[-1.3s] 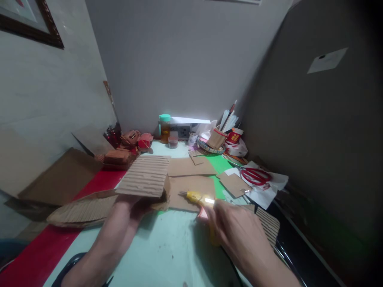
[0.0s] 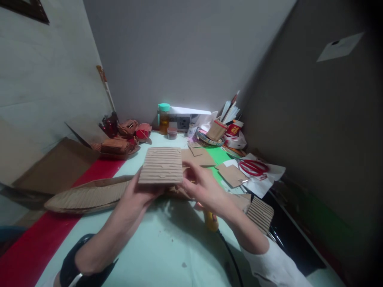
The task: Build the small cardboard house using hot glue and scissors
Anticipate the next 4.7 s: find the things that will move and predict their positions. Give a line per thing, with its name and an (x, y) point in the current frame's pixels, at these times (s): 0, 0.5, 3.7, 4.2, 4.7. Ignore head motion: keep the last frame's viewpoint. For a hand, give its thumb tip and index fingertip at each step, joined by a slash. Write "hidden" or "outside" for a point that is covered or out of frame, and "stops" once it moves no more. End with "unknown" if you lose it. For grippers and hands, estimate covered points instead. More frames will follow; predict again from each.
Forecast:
small cardboard house: (163, 170) (149, 159) hidden (169, 170) (169, 170)
translucent glue stick: hidden hidden (232, 115) (279, 96) (292, 201)
left hand: (167, 184)/(157, 162) (163, 177)/(152, 157) unknown
right hand: (175, 178)/(175, 165) (209, 189)/(205, 187) (234, 110)/(237, 110) (293, 79)/(294, 80) (318, 195)/(313, 202)

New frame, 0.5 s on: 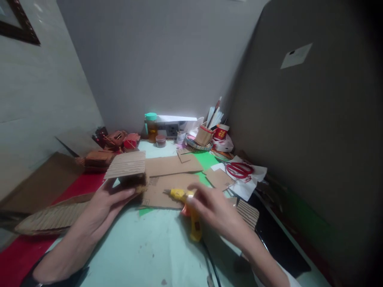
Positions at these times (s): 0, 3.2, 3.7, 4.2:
small cardboard house: (128, 170) hidden (152, 180) (152, 180)
translucent glue stick: hidden (218, 120) (253, 101) (268, 202)
right hand: (190, 196)/(188, 194) (218, 115)/(222, 115) (262, 85)/(263, 86) (289, 195)/(287, 202)

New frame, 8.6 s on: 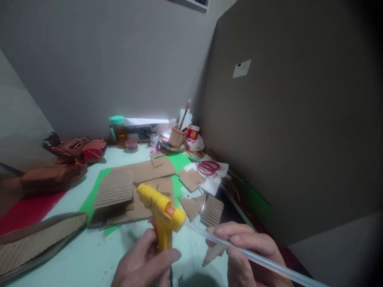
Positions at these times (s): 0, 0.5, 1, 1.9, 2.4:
small cardboard house: (114, 194) (114, 194) (114, 194) (120, 191) (122, 191)
yellow hot glue gun: hidden hidden (196, 175) (162, 173) (150, 172)
translucent glue stick: hidden hidden (262, 204) (202, 183) (188, 177)

